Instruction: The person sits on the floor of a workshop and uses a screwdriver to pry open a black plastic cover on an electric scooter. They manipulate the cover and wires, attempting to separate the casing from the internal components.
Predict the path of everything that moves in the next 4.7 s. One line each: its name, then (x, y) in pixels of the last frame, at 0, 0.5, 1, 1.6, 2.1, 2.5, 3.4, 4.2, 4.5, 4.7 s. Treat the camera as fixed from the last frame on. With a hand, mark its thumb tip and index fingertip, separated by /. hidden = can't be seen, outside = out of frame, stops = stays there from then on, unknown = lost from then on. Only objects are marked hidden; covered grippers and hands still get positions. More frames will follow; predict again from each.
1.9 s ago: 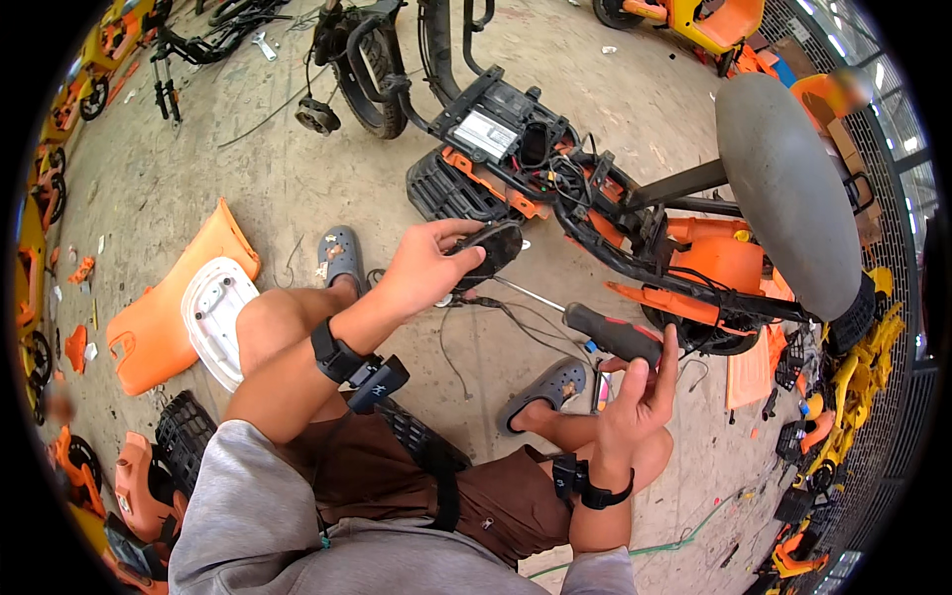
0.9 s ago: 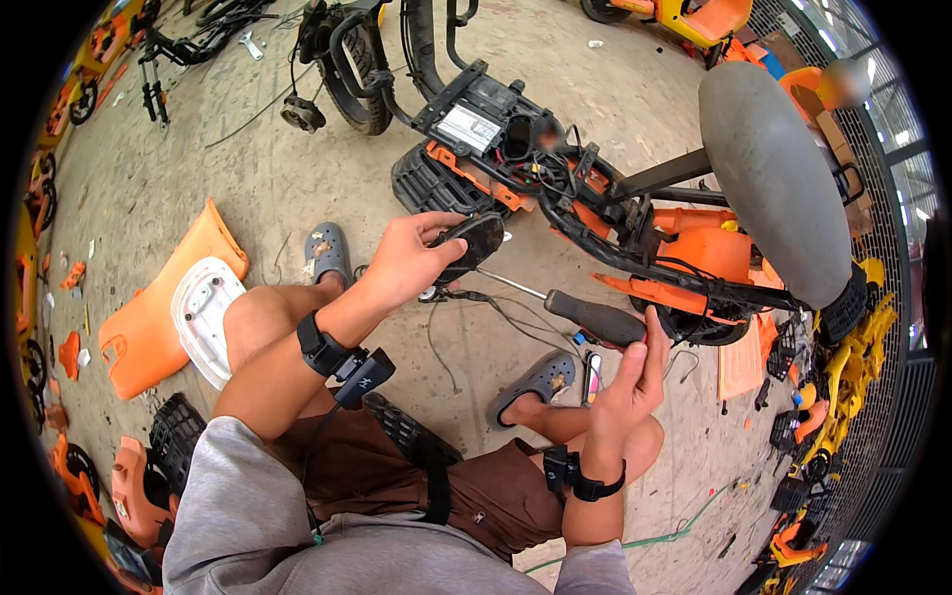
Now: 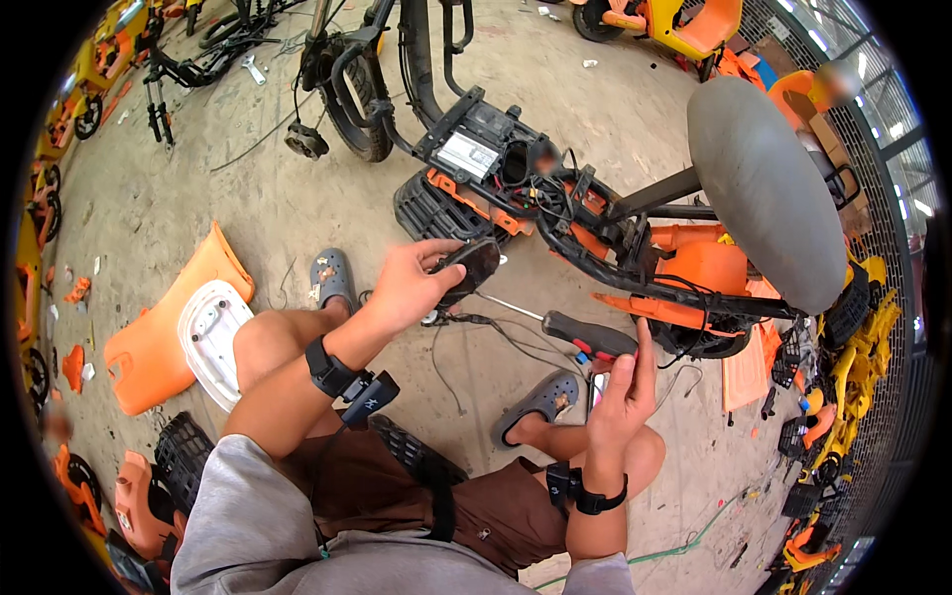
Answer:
right hand: (621, 362)/(636, 324) (622, 358)/(641, 316) (627, 359)/(652, 318) (626, 356)/(644, 316) (612, 354)/(641, 315) (611, 359)/(638, 319) (607, 363)/(634, 324) (594, 361)/(619, 327) (597, 360)/(616, 327) (589, 357)/(608, 326)

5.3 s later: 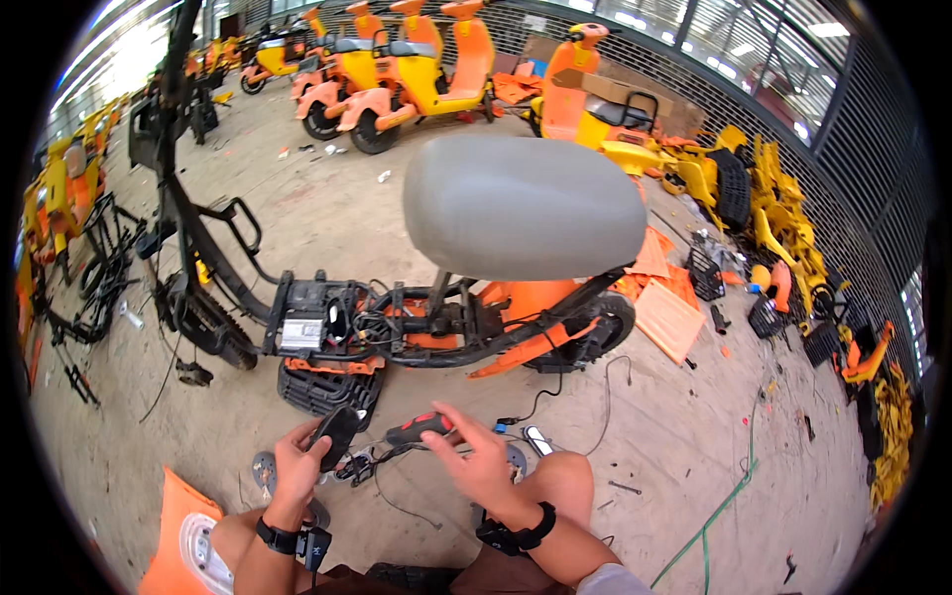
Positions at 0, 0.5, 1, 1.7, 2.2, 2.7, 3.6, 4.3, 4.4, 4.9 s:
black oval plastic cover: (336, 434) (334, 431) (330, 431) (330, 406) (324, 398) (295, 425) (348, 413) (330, 413) stops
black and red screwdriver: (411, 431) (411, 430) (406, 432) (451, 415) (416, 465) (425, 490) (391, 486) (410, 488) (407, 496) (409, 501)
left hand: (328, 439)/(328, 423) (328, 437)/(326, 419) (325, 438)/(320, 418) (329, 414)/(319, 397) (319, 408)/(314, 384) (285, 436)/(289, 412) (347, 430)/(339, 397) (325, 429)/(320, 399) stops
right hand: (429, 441)/(439, 404) (427, 439)/(439, 411) (420, 441)/(429, 414) (481, 416)/(490, 395) (411, 468)/(418, 455) (423, 497)/(430, 491) (384, 498)/(389, 489) (410, 492)/(417, 484) (408, 501)/(414, 491) (410, 506)/(415, 494)

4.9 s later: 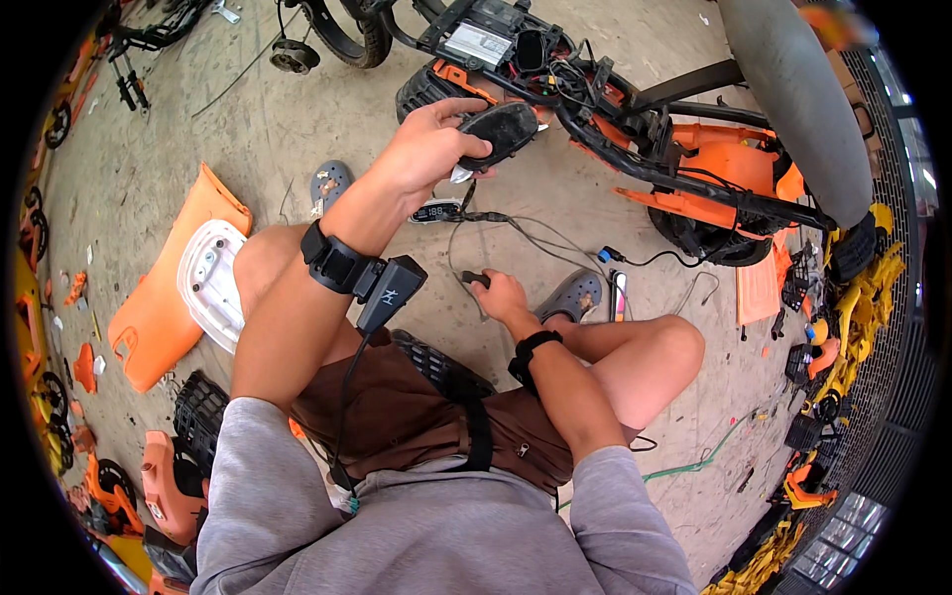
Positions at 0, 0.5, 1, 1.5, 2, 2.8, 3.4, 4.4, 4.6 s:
black oval plastic cover: (495, 134) (494, 134) (490, 130) (497, 118) (463, 103) (493, 137) (490, 135) (484, 141) (484, 141)
black and red screwdriver: (474, 278) (474, 273) (474, 269) (488, 252) (613, 220) (656, 201) (654, 199) (642, 204) (640, 205)
left hand: (486, 146)/(488, 111) (483, 145)/(485, 111) (482, 141)/(482, 107) (484, 133)/(478, 99) (458, 100)/(465, 95) (485, 134)/(484, 114) (481, 131)/(479, 110) stops
right hand: (475, 284)/(484, 273) (475, 279)/(484, 269) (476, 277)/(485, 265) (496, 254)/(501, 245) (649, 224)/(633, 213) (696, 216)/(675, 200) (690, 216)/(677, 199) (670, 225)/(668, 204) (668, 225)/(667, 204)

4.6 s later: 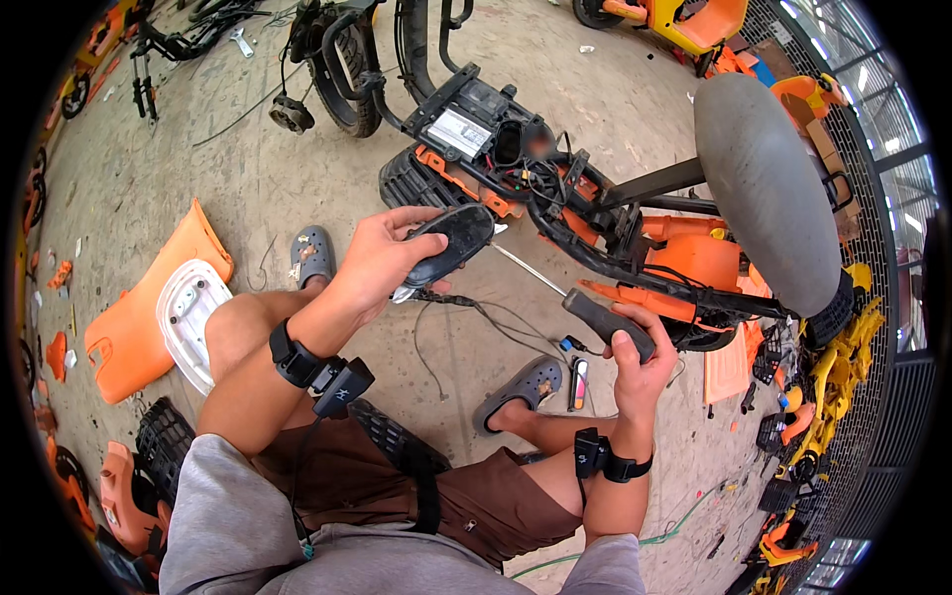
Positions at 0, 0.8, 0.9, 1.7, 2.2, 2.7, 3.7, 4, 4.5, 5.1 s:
black oval plastic cover: (448, 244) (447, 246) (447, 246) (449, 251) (454, 256) (452, 265) (442, 260) (437, 254) (442, 261) (461, 290)
black and red screwdriver: (591, 312) (597, 312) (612, 310) (597, 312) (581, 305) (586, 294) (591, 290) (598, 288) (604, 291) (606, 294)
left hand: (444, 237)/(444, 215) (442, 239)/(446, 218) (441, 240)/(445, 220) (444, 249)/(447, 225) (454, 261)/(457, 230) (452, 265)/(456, 241) (441, 261)/(450, 238) (433, 252)/(441, 234) (439, 259)/(446, 241) (460, 285)/(468, 270)
right hand: (616, 333)/(618, 311) (628, 326)/(627, 309) (645, 323)/(640, 308) (629, 323)/(628, 309) (602, 325)/(626, 294) (621, 325)/(643, 277) (613, 314)/(638, 283) (617, 314)/(641, 282) (610, 313)/(639, 284) (628, 314)/(653, 286)

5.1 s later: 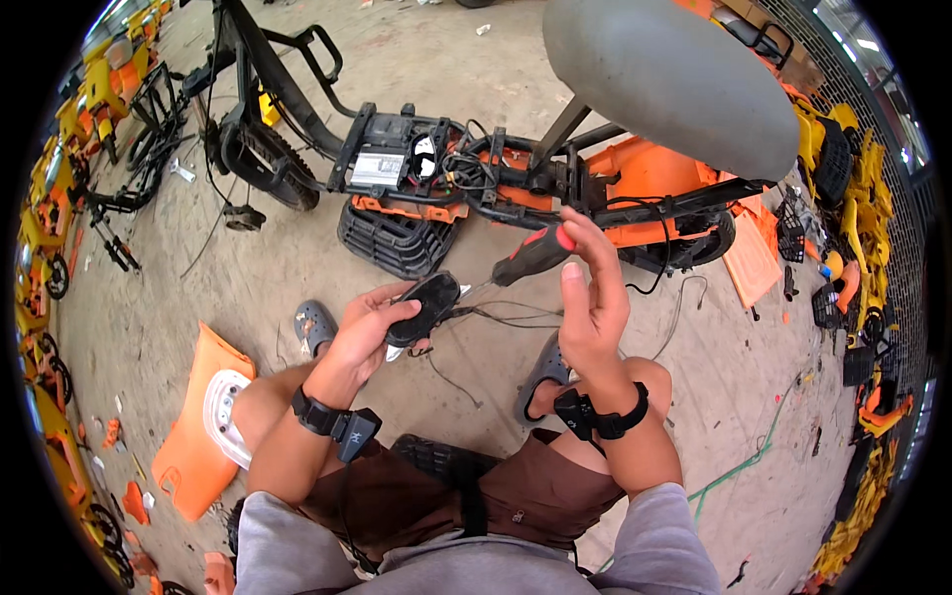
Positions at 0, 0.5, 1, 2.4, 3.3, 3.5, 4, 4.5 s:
right hand: (560, 267)/(570, 230) (560, 268)/(572, 235) (561, 267)/(577, 237) (564, 268)/(575, 244) (565, 267)/(583, 248) (562, 271)/(582, 246) (565, 270)/(571, 231) (560, 265)/(560, 228)

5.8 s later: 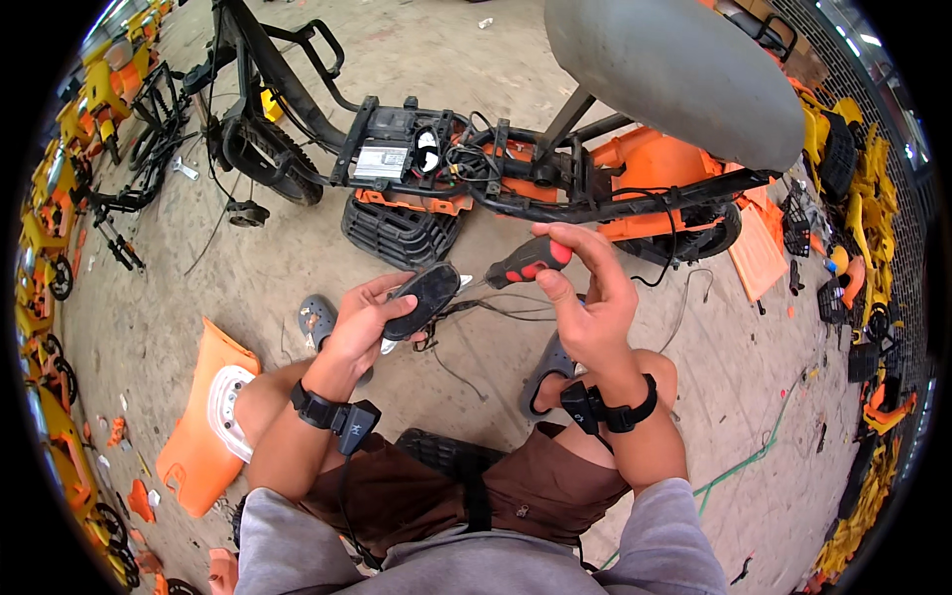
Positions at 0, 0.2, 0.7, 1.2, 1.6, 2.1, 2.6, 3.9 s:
black oval plastic cover: (422, 299) (419, 296) (417, 281) (410, 269) (414, 271) (409, 265) (402, 254) (421, 259)
black and red screwdriver: (521, 263) (520, 262) (525, 258) (533, 260) (544, 264) (538, 277) (522, 279) (515, 292)
left hand: (415, 297)/(417, 276) (412, 294)/(416, 271) (409, 277)/(411, 257) (358, 247)/(407, 248) (359, 246)/(409, 246) (372, 257)/(402, 241) (364, 251)/(389, 231) (391, 268)/(410, 231)
right hand: (538, 271)/(549, 233) (533, 272)/(552, 233) (546, 268)/(574, 229) (566, 276)/(598, 232) (590, 280)/(618, 234) (561, 266)/(581, 228) (531, 266)/(546, 231) (515, 283)/(517, 244)

